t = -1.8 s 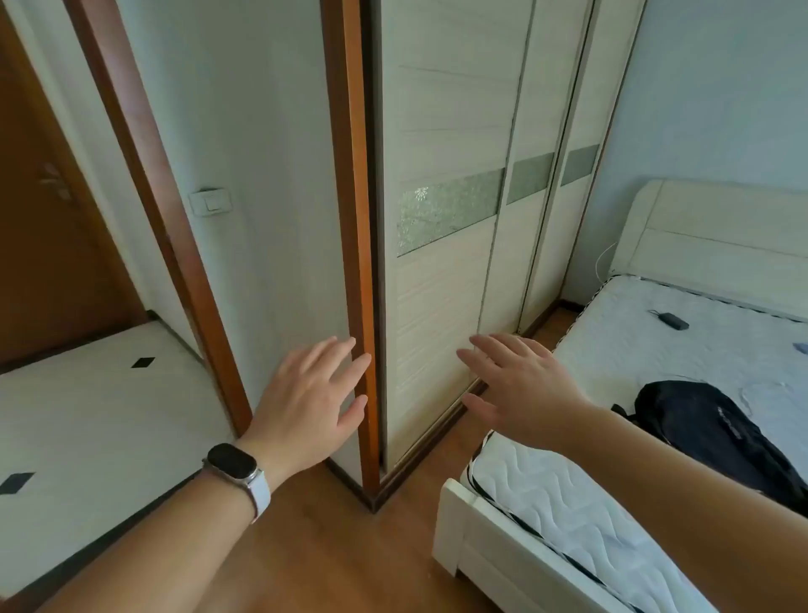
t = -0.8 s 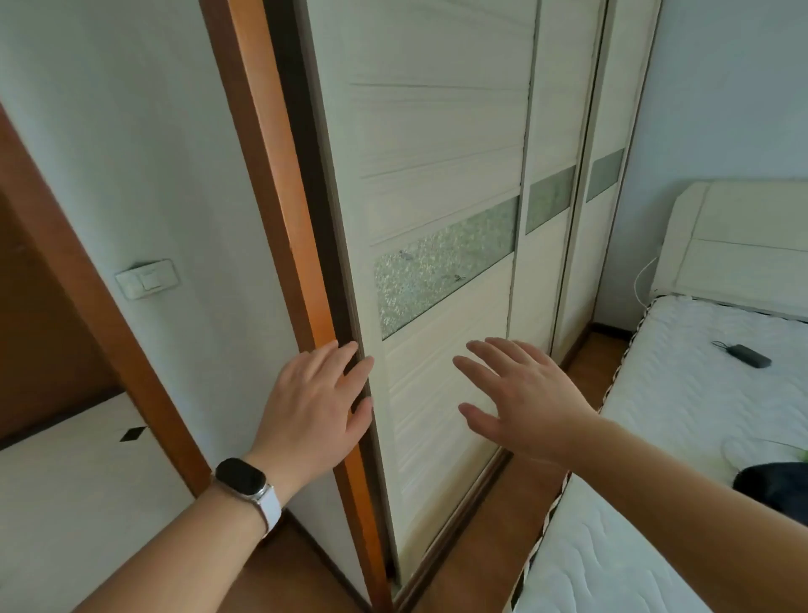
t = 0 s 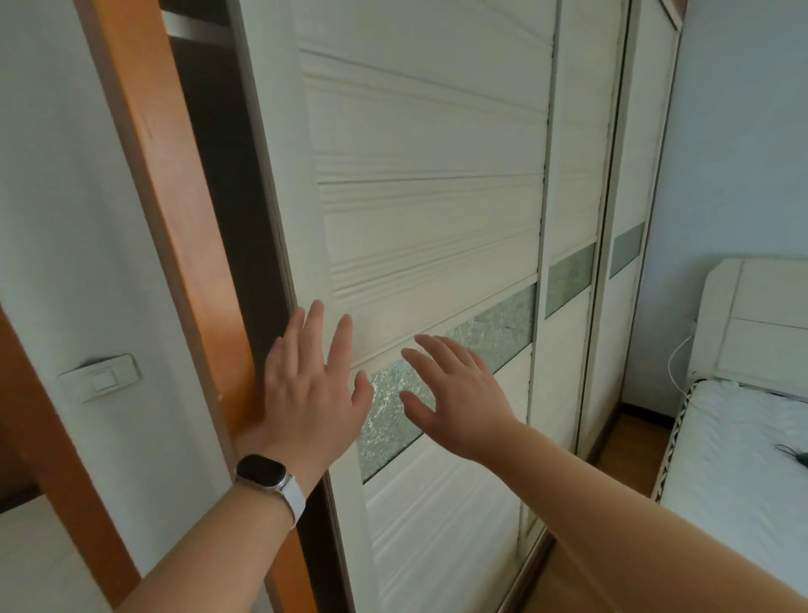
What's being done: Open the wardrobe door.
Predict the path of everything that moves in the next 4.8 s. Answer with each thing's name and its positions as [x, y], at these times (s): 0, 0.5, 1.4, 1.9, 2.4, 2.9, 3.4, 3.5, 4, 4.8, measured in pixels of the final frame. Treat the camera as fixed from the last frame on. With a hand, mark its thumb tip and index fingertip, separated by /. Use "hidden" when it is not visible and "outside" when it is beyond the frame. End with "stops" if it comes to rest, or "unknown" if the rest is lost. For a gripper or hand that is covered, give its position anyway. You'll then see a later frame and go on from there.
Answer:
cream sliding wardrobe door: [423, 310] [413, 297] [447, 283] [490, 265] [506, 262] [505, 257] [515, 256] [516, 253] [535, 248] [548, 247]
left hand: [359, 373]/[338, 319] [350, 353]/[339, 309] [399, 321]/[392, 298] [455, 302]/[449, 277] [476, 295]/[475, 275] [486, 295]/[485, 276] [495, 291]/[495, 273] [499, 289]/[498, 272] [523, 279]/[522, 266] [536, 273]/[536, 264]
right hand: [404, 393]/[409, 351] [358, 349]/[372, 309] [406, 319]/[414, 284] [458, 295]/[464, 268] [480, 286]/[485, 261] [487, 281]/[493, 261] [498, 279]/[506, 253] [500, 277]/[508, 253] [524, 267]/[528, 249] [536, 261]/[539, 246]

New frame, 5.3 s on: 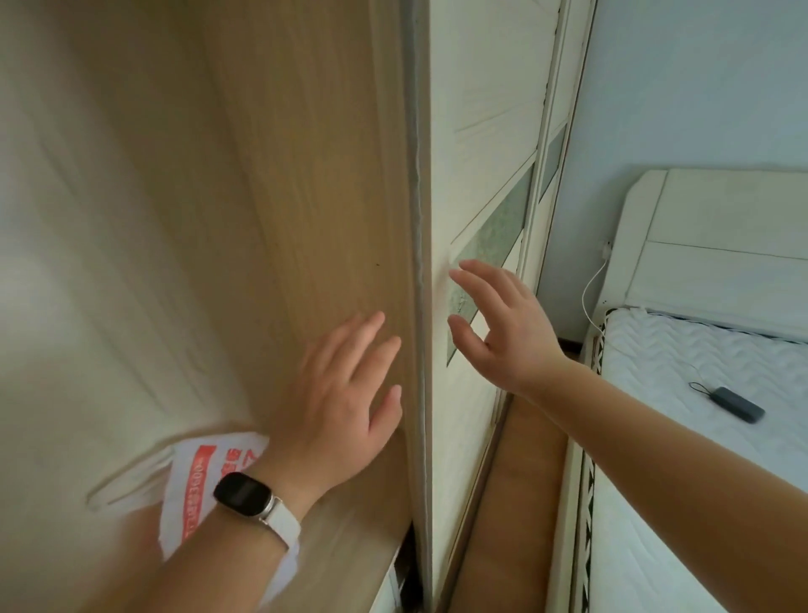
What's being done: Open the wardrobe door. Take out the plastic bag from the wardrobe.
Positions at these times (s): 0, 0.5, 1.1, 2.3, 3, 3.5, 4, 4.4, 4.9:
white plastic bag with red print: [208, 487] [208, 487] [208, 487] [226, 541] [217, 559] [216, 572] [199, 585] [130, 577] outside
left hand: [390, 381]/[389, 337] [253, 534]/[252, 488] [203, 602]/[190, 574] [254, 582]/[252, 590] [250, 576]/[223, 544] [250, 595]/[246, 601] [229, 590]/[224, 574] [172, 591]/[165, 566] outside/[50, 598]
right hand: [451, 312]/[454, 273] [344, 498]/[344, 442] [276, 511]/[283, 481] [290, 548]/[294, 528] [286, 551]/[287, 530] [279, 575]/[279, 540] [255, 580]/[253, 547] [198, 575]/[204, 528] [109, 600]/[92, 547]

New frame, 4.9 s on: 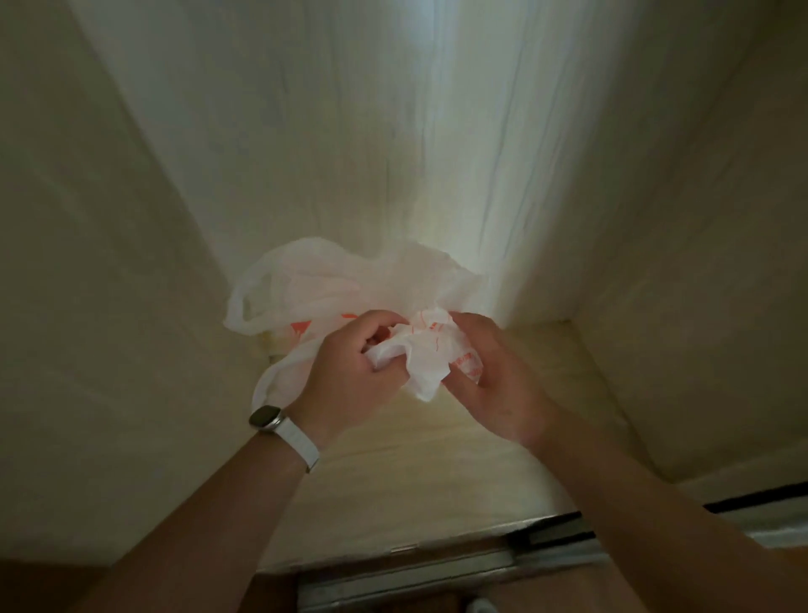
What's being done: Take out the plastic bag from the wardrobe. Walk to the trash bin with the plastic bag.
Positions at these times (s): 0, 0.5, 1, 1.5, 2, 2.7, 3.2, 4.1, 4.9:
white plastic bag with red print: [372, 310] [270, 428] outside hidden hidden hidden hidden hidden hidden
left hand: [416, 359]/[416, 330] [351, 455]/[337, 425] outside unknown
right hand: [434, 363]/[441, 314] [376, 457]/[355, 395] outside unknown

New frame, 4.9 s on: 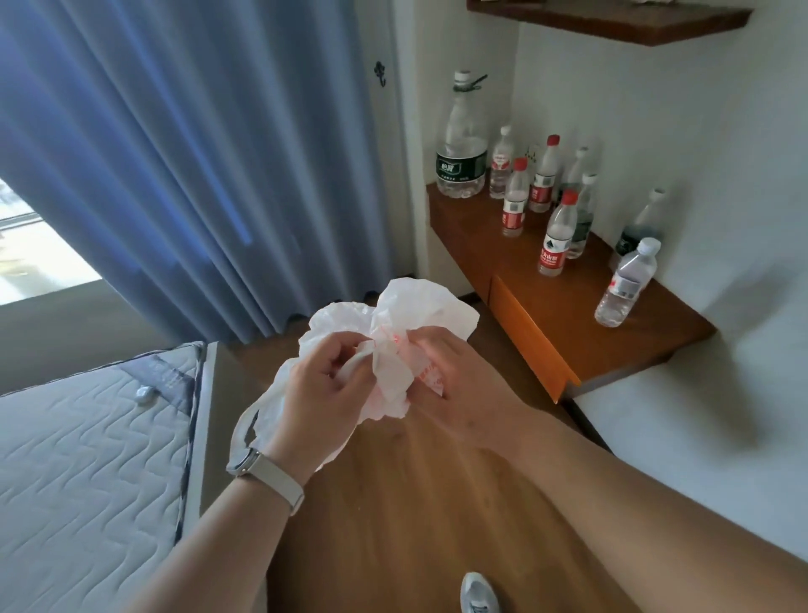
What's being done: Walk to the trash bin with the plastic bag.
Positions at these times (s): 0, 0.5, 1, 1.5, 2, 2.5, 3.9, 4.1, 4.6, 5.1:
white plastic bag with red print: [376, 344] [319, 279] [238, 213] [235, 198] [240, 158] [191, 163] [1, 188] outside outside outside
left hand: [369, 357]/[373, 347] [324, 287]/[325, 280] [240, 219]/[239, 212] [235, 204]/[235, 197] [242, 158]/[243, 155] [193, 164]/[193, 160] [5, 179]/[3, 185] outside outside outside
right hand: [398, 375]/[400, 335] [345, 303]/[343, 275] [259, 233]/[257, 214] [250, 210]/[250, 198] [257, 170]/[249, 159] [208, 174]/[198, 164] [26, 194]/[7, 192] [14, 195]/outside outside outside

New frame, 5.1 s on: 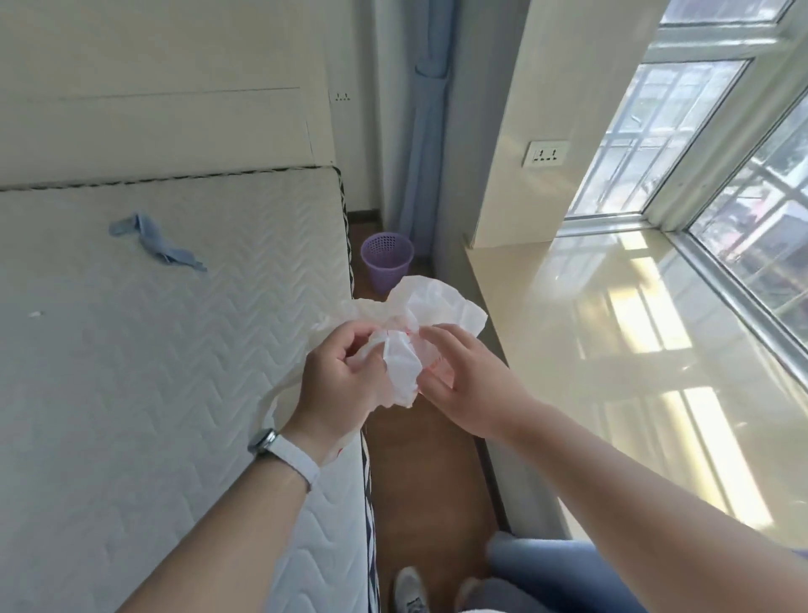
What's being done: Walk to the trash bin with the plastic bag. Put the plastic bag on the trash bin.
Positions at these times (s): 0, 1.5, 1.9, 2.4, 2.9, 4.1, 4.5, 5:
white plastic bag with red print: [391, 335] [383, 119] [357, 128] [368, 167] [375, 209] [380, 239] [381, 235] [382, 242]
left hand: [386, 343]/[387, 340] [380, 121]/[381, 117] [356, 129]/[357, 125] [373, 166]/[373, 165] [388, 212]/[387, 212] [396, 257]/[394, 256] [382, 245]/[378, 239] [379, 259]/[383, 258]
right hand: [420, 370]/[418, 328] [402, 128]/[398, 128] [371, 139]/[370, 134] [382, 181]/[382, 173] [386, 221]/[388, 217] [397, 257]/[397, 251] [389, 249]/[388, 244] [385, 261]/[383, 251]

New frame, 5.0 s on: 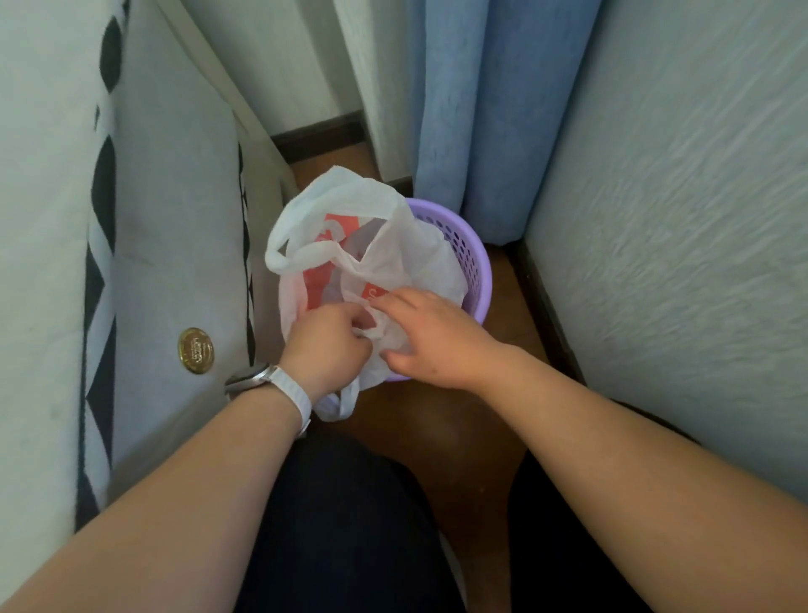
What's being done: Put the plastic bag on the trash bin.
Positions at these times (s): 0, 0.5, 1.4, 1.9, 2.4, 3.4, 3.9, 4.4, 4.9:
white plastic bag with red print: [360, 265] [366, 272] [388, 294] [384, 273] [376, 271] [386, 261] [385, 263] [404, 319] [419, 326]
left hand: [358, 339]/[374, 326] [399, 335]/[394, 312] [414, 386]/[368, 385] [380, 320]/[357, 302] [389, 324]/[342, 290] [351, 265]/[323, 254] [333, 269]/[308, 239] [342, 305]/[327, 284] [357, 272]/[340, 255]
right hand: [383, 352]/[371, 300] [433, 312]/[434, 308] [500, 331]/[487, 326] [467, 301]/[469, 301] [432, 294]/[431, 287] [431, 250]/[442, 217] [491, 237]/[486, 239] [493, 272]/[489, 250] [474, 280]/[474, 252]

